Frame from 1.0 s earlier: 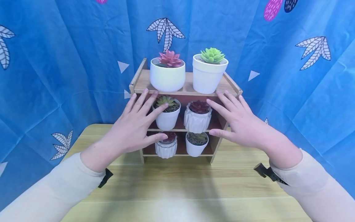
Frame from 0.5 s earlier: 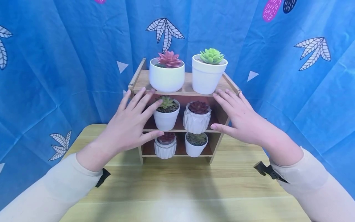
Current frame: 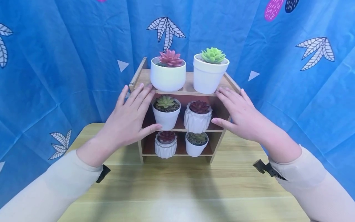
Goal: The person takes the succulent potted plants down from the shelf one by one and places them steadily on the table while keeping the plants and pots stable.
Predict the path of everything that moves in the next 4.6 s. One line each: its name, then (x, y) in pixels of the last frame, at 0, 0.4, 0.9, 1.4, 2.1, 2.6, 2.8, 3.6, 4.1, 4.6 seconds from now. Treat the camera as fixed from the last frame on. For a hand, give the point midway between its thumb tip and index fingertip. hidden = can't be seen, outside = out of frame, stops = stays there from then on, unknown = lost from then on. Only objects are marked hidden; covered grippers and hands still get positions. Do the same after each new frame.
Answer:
left hand: (155, 109) (155, 105) (155, 101) (154, 95) (154, 90) stops
right hand: (213, 107) (212, 104) (213, 101) (213, 97) (212, 93) (211, 92) (211, 92) (213, 91) (216, 84) (217, 77)

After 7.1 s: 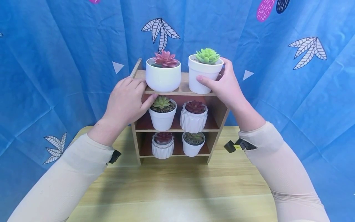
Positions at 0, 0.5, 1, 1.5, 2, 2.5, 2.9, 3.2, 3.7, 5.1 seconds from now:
white pot with bright green succulent: (205, 73) (210, 74) (215, 76) (222, 78) (229, 80) (237, 81) (243, 84) (245, 86) (248, 88) (250, 104)
right hand: (206, 66) (211, 67) (217, 69) (223, 71) (231, 74) (239, 75) (245, 78) (247, 79) (249, 82) (251, 100)

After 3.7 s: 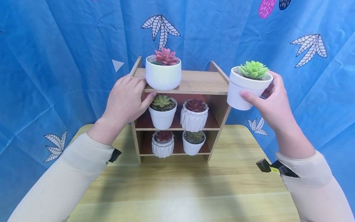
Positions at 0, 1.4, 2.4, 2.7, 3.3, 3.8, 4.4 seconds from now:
white pot with bright green succulent: (248, 86) (250, 102) (248, 112) (248, 114) (246, 121) (243, 124) (238, 128)
right hand: (250, 81) (252, 99) (250, 110) (249, 112) (247, 119) (244, 122) (238, 126)

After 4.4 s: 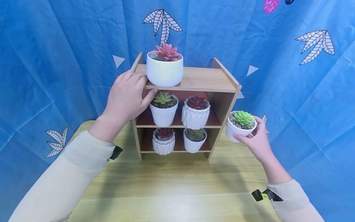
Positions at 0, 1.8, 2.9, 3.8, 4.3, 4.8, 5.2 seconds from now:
white pot with bright green succulent: (240, 126) (232, 136) (228, 142) (225, 145) (224, 146) stops
right hand: (241, 125) (233, 135) (228, 141) (224, 144) (223, 145) stops

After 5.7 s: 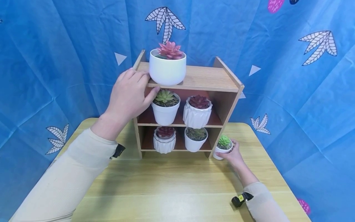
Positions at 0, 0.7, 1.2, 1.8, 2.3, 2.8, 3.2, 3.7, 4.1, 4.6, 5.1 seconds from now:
right hand: (223, 147) (222, 147) (222, 147) (222, 147) (224, 147) (226, 147) (227, 146) (226, 146) (227, 144) (227, 141) (229, 136)

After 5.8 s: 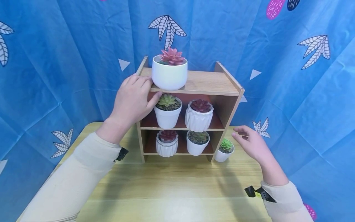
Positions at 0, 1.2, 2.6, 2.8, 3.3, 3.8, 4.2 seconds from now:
right hand: (232, 131) (235, 115) (235, 89) (231, 88) (223, 87) (217, 88) (214, 88)

